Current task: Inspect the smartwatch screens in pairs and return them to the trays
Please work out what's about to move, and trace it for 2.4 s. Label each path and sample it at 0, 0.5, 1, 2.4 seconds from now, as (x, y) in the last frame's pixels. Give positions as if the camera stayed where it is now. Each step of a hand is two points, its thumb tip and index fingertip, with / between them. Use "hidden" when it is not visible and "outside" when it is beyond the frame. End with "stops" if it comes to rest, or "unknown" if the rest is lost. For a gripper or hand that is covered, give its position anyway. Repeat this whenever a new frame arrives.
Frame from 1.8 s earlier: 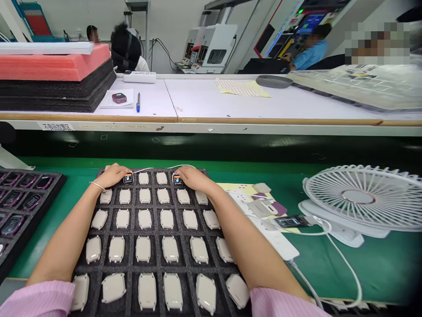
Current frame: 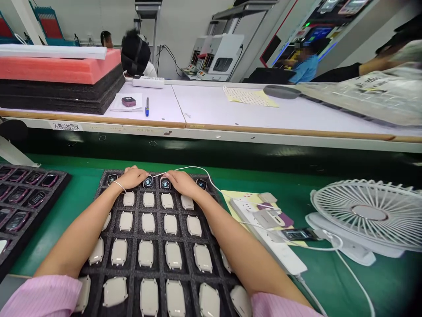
white charging cable: (187, 167) (188, 166) (189, 166) (171, 179)
white charging cable with USB meter: (316, 249) (316, 249) (315, 247) (318, 258)
left hand: (148, 174)/(149, 180) (149, 174)/(149, 181) (149, 175)/(149, 182) (110, 201)/(113, 190)
right hand: (164, 174)/(164, 181) (164, 175)/(163, 182) (164, 176)/(163, 183) (216, 208)/(209, 210)

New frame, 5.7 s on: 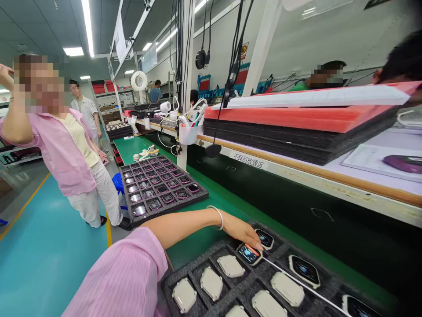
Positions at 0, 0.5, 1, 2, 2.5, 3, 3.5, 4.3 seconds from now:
white charging cable: (316, 293) outside outside outside outside outside outside outside
beige smartwatch: (249, 253) (246, 250) hidden hidden hidden hidden hidden (257, 239)
beige smartwatch: (288, 289) (288, 289) (288, 289) (292, 281) (288, 280) (293, 284) (289, 278) hidden

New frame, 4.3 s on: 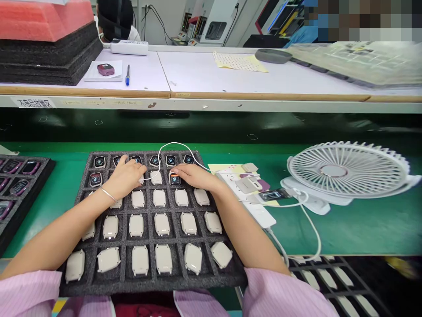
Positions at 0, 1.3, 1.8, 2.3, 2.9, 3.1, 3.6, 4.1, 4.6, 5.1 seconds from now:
white charging cable: (173, 143) (173, 142) (173, 141) (173, 135) (152, 162) (154, 165) (157, 160) (155, 160) (157, 160) (167, 151)
white charging cable with USB meter: (284, 206) (279, 207) (277, 205) (277, 198) (284, 209) (283, 215) (282, 211) (288, 212) (283, 212) (282, 210)
beige smartwatch: (175, 179) hidden hidden hidden (173, 170) stops
beige smartwatch: (94, 202) (94, 202) (94, 202) (94, 198) (94, 192) (94, 192) (95, 184) (95, 194) (94, 193) hidden
beige smartwatch: (117, 202) (117, 202) (117, 202) (117, 202) (117, 202) (117, 202) (117, 202) (117, 202) (117, 202) (118, 190)
beige smartwatch: (202, 196) (202, 196) hidden hidden (197, 188) (197, 187) (197, 186) (200, 190) stops
left hand: (139, 180)/(142, 174) (138, 170)/(139, 179) (138, 171)/(141, 178) (138, 164)/(140, 172) (98, 183)/(99, 184) (93, 199)/(95, 199) (96, 185)/(97, 181) (97, 185)/(101, 189) (97, 183)/(97, 185) (117, 195)/(121, 188)
right hand: (173, 170)/(169, 177) (153, 171)/(154, 179) (153, 171)/(154, 179) (152, 163)/(154, 172) (186, 179)/(181, 180) (208, 190)/(201, 190) (203, 193)/(193, 188) (197, 182)/(193, 185) (195, 179)/(193, 186) (197, 179)/(195, 187)

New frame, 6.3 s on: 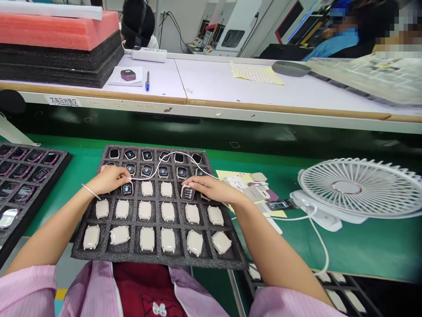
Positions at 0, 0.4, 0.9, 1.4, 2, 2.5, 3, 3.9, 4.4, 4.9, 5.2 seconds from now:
white charging cable: (176, 152) (181, 150) (182, 147) (182, 148) (182, 148) (182, 147) (180, 148) (162, 175) stops
white charging cable with USB meter: (290, 219) (292, 218) (292, 217) (290, 217) (287, 217) (286, 216) (288, 217) (279, 220) (280, 218) (278, 219) (272, 221)
beige smartwatch: (102, 209) (102, 209) (102, 209) (102, 209) (102, 209) (102, 209) (102, 209) (103, 211) (98, 196) (102, 208) (102, 208)
left hand: (130, 177)/(129, 181) (150, 192)/(151, 189) (150, 179)/(147, 180) (150, 179)/(148, 187) (149, 179)/(147, 187) (149, 179)/(148, 187) (146, 178)/(147, 181) (103, 212)/(105, 211) (99, 195)/(99, 195) (105, 200)/(104, 205) (104, 200)/(106, 207)
right hand: (187, 183)/(182, 187) (186, 183)/(179, 186) (184, 192)/(180, 186) (186, 182)/(182, 189) (184, 182)/(180, 188) (184, 180)/(179, 182) (166, 194)/(162, 188) (166, 188)/(157, 184) (159, 188)/(159, 186) (165, 183)/(159, 186) (161, 182)/(163, 190)

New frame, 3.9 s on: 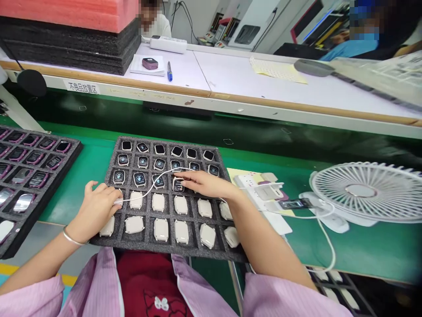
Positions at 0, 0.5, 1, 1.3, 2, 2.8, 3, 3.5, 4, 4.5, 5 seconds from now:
white charging cable: (178, 169) (179, 169) (181, 165) (178, 166) (180, 166) (186, 159) (189, 157) (191, 158) (188, 159) (192, 159) (185, 159)
white charging cable with USB meter: (305, 217) (305, 216) (304, 216) (297, 217) (299, 217) (307, 216) (305, 215) (312, 224) (322, 225) (319, 224) (318, 223)
beige smartwatch: (117, 201) (113, 186) (117, 197) (116, 198) (117, 197) (120, 196) stops
left hand: (117, 202)/(119, 201) (115, 185)/(113, 185) (120, 190)/(118, 196) (119, 190)/(119, 197) (119, 191)/(119, 197) (139, 200)/(138, 195) (139, 192)/(136, 194) (141, 193)/(138, 197) stops
right hand: (181, 182)/(171, 178) (174, 181)/(172, 180) (181, 177)/(172, 180) (177, 176)/(176, 184) (177, 176)/(174, 184) (183, 171)/(177, 173) (213, 176)/(204, 176) (233, 215)/(226, 208) (234, 206)/(221, 207) (231, 202)/(220, 207) (228, 202)/(221, 210)

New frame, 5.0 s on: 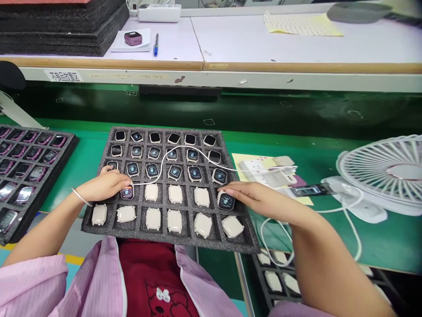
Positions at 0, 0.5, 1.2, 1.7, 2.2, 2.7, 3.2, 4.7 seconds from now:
black foam tray: (164, 183) (164, 183) (164, 183) (164, 183) (163, 168) stops
white charging cable: (178, 146) (188, 143) (191, 143) (193, 136) (194, 129) (192, 130) (190, 131) (175, 162)
white charging cable with USB meter: (330, 211) (330, 210) (326, 212) (327, 210) (327, 204) (324, 203) (319, 206) (306, 206)
beige smartwatch: (127, 191) (127, 189) hidden hidden hidden hidden hidden (128, 177)
beige smartwatch: (152, 192) (152, 192) (153, 190) (152, 193) (151, 177) stops
beige smartwatch: (175, 194) (175, 194) (175, 194) (175, 194) (175, 194) (175, 194) (174, 178) (174, 182)
beige smartwatch: (202, 196) (202, 196) (203, 197) (204, 200) (198, 180) (197, 182) hidden hidden
beige smartwatch: (226, 200) (226, 199) hidden hidden hidden hidden (220, 182) (220, 182)
beige smartwatch: (100, 214) (100, 214) (100, 214) (100, 214) (100, 214) (100, 214) (100, 214) (100, 191)
left hand: (131, 181)/(131, 189) (144, 180)/(141, 181) (153, 194)/(156, 187) (155, 183)/(152, 191) (152, 168)/(151, 175) (153, 168)/(149, 178) (153, 169)/(150, 178) (101, 186)/(104, 188)
right hand: (224, 190)/(219, 199) (225, 189)/(224, 200) (205, 201)/(197, 196) (207, 192)/(197, 192) (197, 169)/(192, 178) (199, 170)/(192, 174) (177, 185)/(168, 178) (169, 171)/(169, 180)

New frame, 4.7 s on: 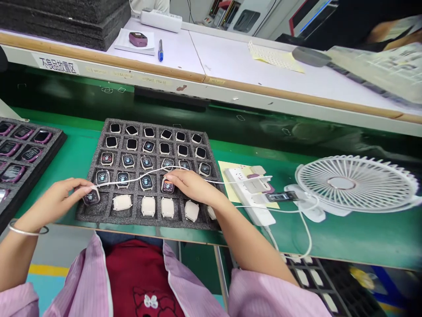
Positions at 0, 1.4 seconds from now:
white charging cable with USB meter: (287, 211) (285, 221)
beige smartwatch: (91, 195) (96, 204)
left hand: (93, 191)/(95, 192) (101, 196)/(98, 203)
right hand: (166, 176)/(164, 184) (210, 213)/(211, 206)

